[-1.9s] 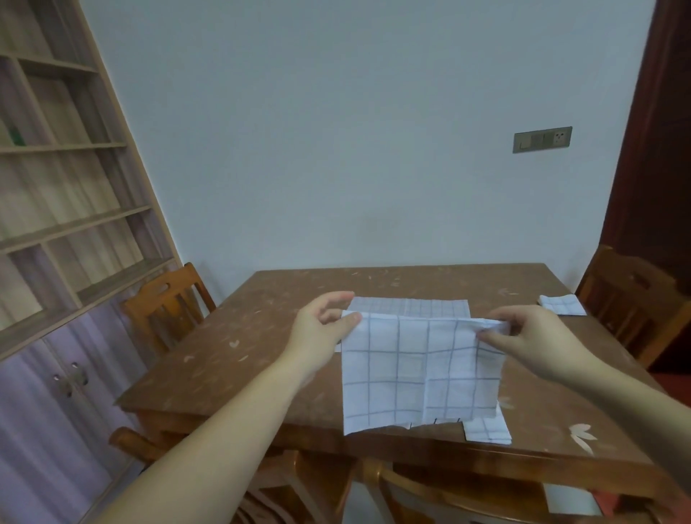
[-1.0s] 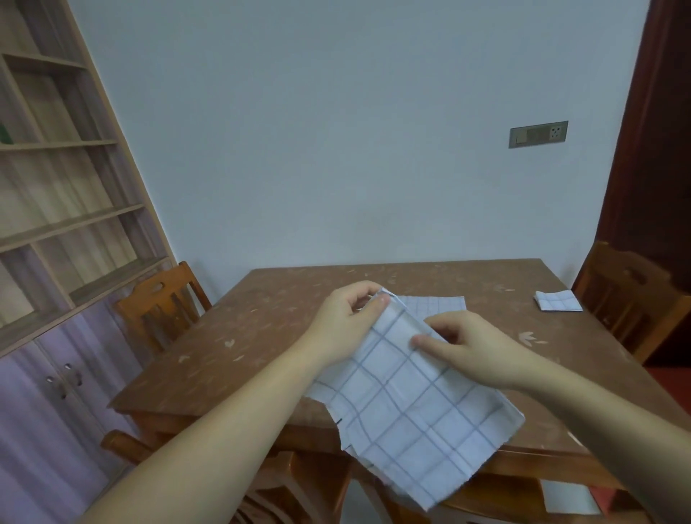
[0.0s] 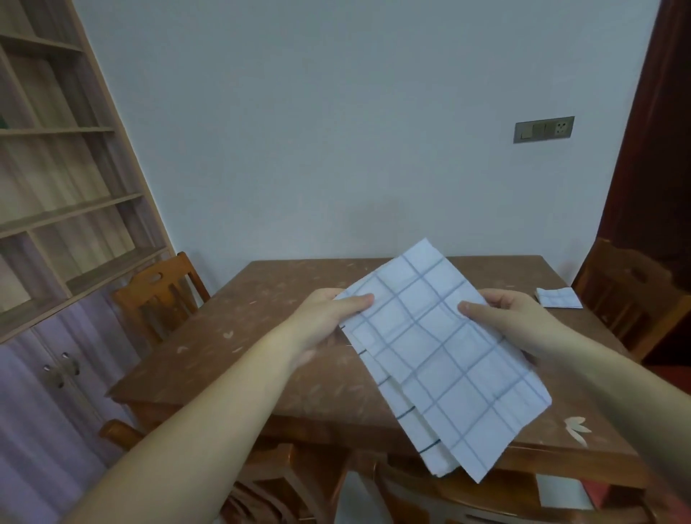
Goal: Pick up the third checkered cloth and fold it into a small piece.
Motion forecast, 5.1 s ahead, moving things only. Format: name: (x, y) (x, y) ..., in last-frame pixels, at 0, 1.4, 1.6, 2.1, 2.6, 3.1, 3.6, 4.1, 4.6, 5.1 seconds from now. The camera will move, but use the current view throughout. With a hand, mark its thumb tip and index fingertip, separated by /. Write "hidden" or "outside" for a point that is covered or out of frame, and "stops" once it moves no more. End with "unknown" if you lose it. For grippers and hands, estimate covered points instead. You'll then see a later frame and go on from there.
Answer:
white checkered cloth with dark edge marks: (445, 357) (404, 376) (409, 365) (416, 348) (433, 351) (452, 346) (446, 354) (433, 333) (419, 306) (427, 301)
left hand: (374, 301)/(377, 308) (411, 280)/(394, 320) (404, 273)/(396, 319) (400, 269)/(415, 290) (420, 289)/(428, 304) (428, 294)/(434, 309) (427, 293)/(409, 318) (389, 271)/(369, 303) (362, 261)/(355, 299) (360, 262)/(345, 298)
right hand: (457, 308)/(453, 310) (427, 283)/(393, 304) (455, 259)/(419, 262) (418, 302)/(423, 304) (431, 286)/(443, 290) (441, 259)/(441, 269) (452, 239)/(457, 260) (484, 242)/(498, 273) (456, 267)/(444, 288) (469, 265)/(505, 300)

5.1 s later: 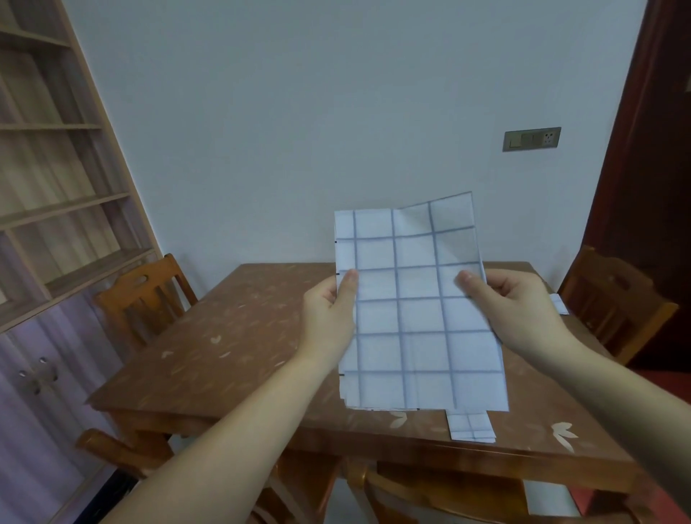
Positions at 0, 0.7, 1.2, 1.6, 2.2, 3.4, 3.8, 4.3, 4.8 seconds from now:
white checkered cloth with dark edge marks: (419, 308) (431, 344) (430, 347) (432, 329) (443, 380) (449, 325) (427, 298) (428, 298) (440, 308)
left hand: (352, 268)/(336, 304) (375, 310)/(391, 308) (377, 307)/(385, 302) (384, 305)/(402, 292) (394, 310)/(407, 282) (429, 295)/(434, 303) (404, 293)/(410, 295) (416, 313)/(417, 303) (418, 306)/(428, 307)
right hand: (461, 273)/(496, 308) (490, 314)/(465, 318) (497, 308)/(482, 332) (451, 322)/(452, 279) (423, 314)/(441, 341) (487, 251)/(503, 294) (450, 325)/(463, 359) (445, 323)/(439, 345) (467, 294)/(463, 323)

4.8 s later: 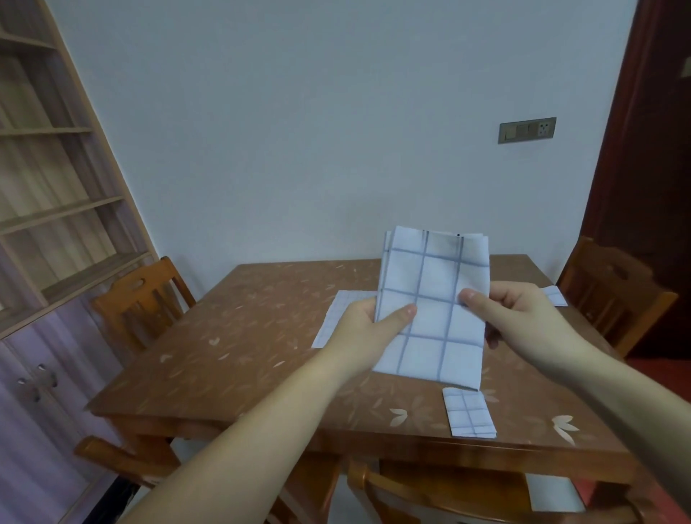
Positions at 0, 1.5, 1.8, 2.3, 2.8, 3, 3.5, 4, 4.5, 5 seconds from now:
white checkered cloth with dark edge marks: (435, 306) (419, 361) (416, 373) (426, 377) (427, 386) (406, 373) (298, 345) (271, 352) (270, 374) (267, 400)
left hand: (412, 305)/(422, 306) (400, 304)/(393, 298) (413, 315)/(404, 343) (425, 319)/(415, 344) (419, 409)/(422, 391) (392, 387)/(394, 371) (266, 331)/(266, 335) (241, 357)/(242, 348) (243, 374)/(242, 374) (258, 376)/(255, 369)
right hand: (462, 292)/(459, 321) (430, 346)/(438, 353) (428, 360)/(420, 359) (435, 305)/(462, 341) (413, 325)/(420, 341) (404, 323)/(407, 338) (298, 351)/(295, 352) (260, 351)/(254, 353) (272, 372)/(272, 371) (287, 379)/(285, 377)

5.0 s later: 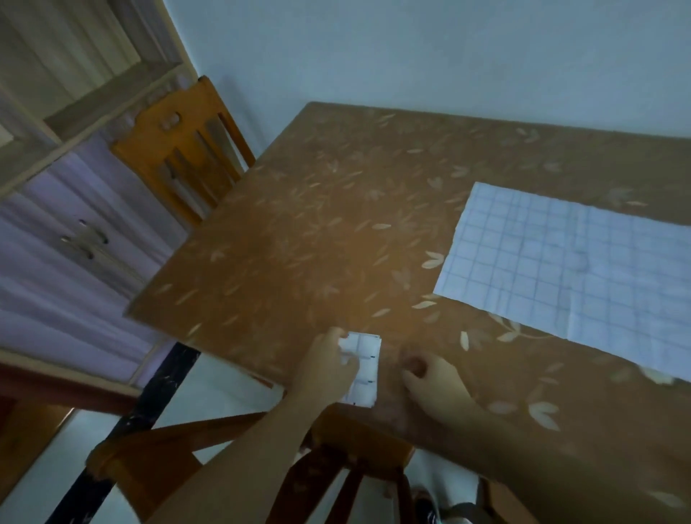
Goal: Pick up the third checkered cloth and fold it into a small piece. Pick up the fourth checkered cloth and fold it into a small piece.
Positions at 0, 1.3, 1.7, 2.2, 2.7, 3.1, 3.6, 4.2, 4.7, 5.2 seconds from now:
white checkered cloth with dark edge marks: (361, 367) (347, 358) stops
white checkered cloth: (572, 273) (562, 267) (562, 294) outside outside hidden hidden hidden hidden hidden
left hand: (355, 353)/(349, 332) (523, 313)/(500, 278) (541, 296)/(545, 269) outside outside unknown
right hand: (405, 368)/(400, 361) (559, 311)/(552, 308) (619, 295)/(604, 293) outside unknown

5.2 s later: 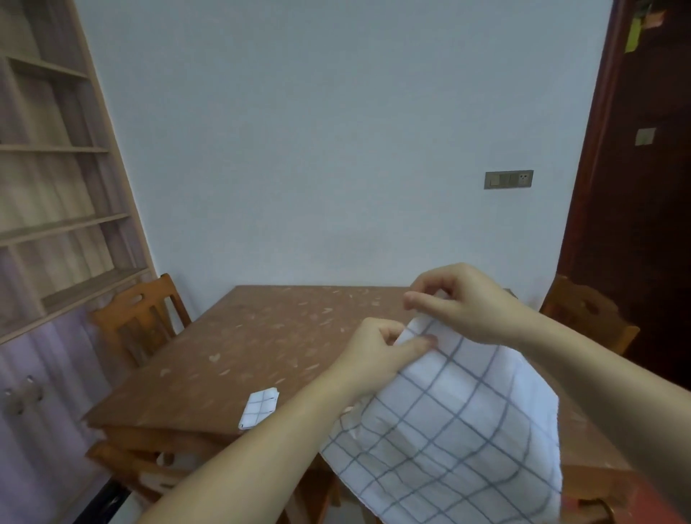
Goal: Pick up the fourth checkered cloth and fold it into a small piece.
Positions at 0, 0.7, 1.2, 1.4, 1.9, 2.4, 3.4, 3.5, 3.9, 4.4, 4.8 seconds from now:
white checkered cloth: (459, 432) (456, 402) (470, 370) (474, 374) (396, 393) (411, 413) (405, 399) (409, 410) (453, 430) (467, 396) (459, 411)
left hand: (437, 335)/(398, 363) (382, 346)/(367, 367) (356, 351)/(361, 363) (404, 345)/(406, 339) (349, 328)/(358, 333) (359, 361)/(361, 362) (382, 315)/(380, 335) (407, 323)/(399, 343) (418, 352)/(411, 334) (419, 346)/(411, 357) (442, 334)/(433, 337)
right hand: (403, 295)/(407, 311) (458, 232)/(467, 244) (479, 228)/(487, 240) (430, 252)/(442, 263) (508, 309)/(449, 342) (446, 355)/(437, 362) (465, 413)/(476, 412) (440, 406)/(443, 395) (439, 353)/(437, 374) (489, 309)/(496, 337) (462, 318)/(469, 349)

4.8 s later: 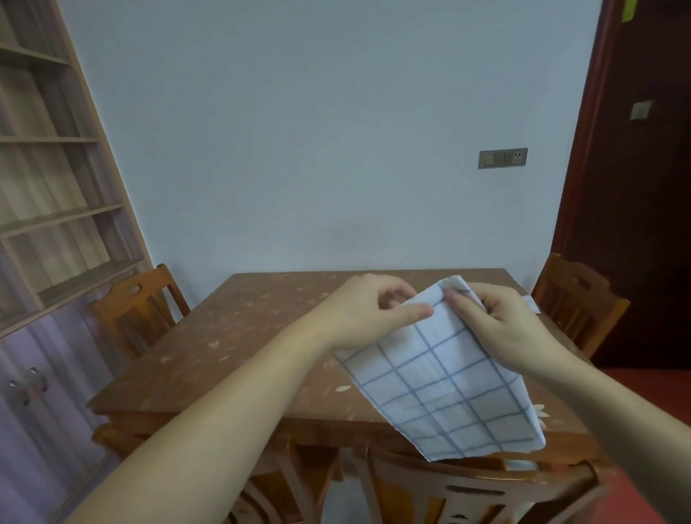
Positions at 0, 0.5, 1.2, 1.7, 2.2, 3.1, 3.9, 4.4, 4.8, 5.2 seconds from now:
white checkered cloth: (445, 378) (370, 355) (423, 404) (451, 368) (438, 383) (450, 395) (462, 375) (469, 406) (418, 371) (414, 342)
left hand: (428, 305)/(420, 310) (322, 262)/(325, 282) (378, 288)/(348, 314) (407, 332)/(413, 330) (392, 346)/(399, 332) (412, 331)/(422, 333) (425, 327)/(429, 314) (439, 311)/(442, 326) (388, 265)/(392, 284) (370, 285)/(372, 297)
right hand: (449, 290)/(456, 320) (438, 336)/(441, 356) (435, 273)/(448, 311) (497, 263)/(477, 292) (473, 350)/(453, 338) (455, 338)/(444, 345) (468, 285)/(466, 317) (437, 312)/(472, 348) (440, 321)/(462, 356) (472, 308)/(463, 320)

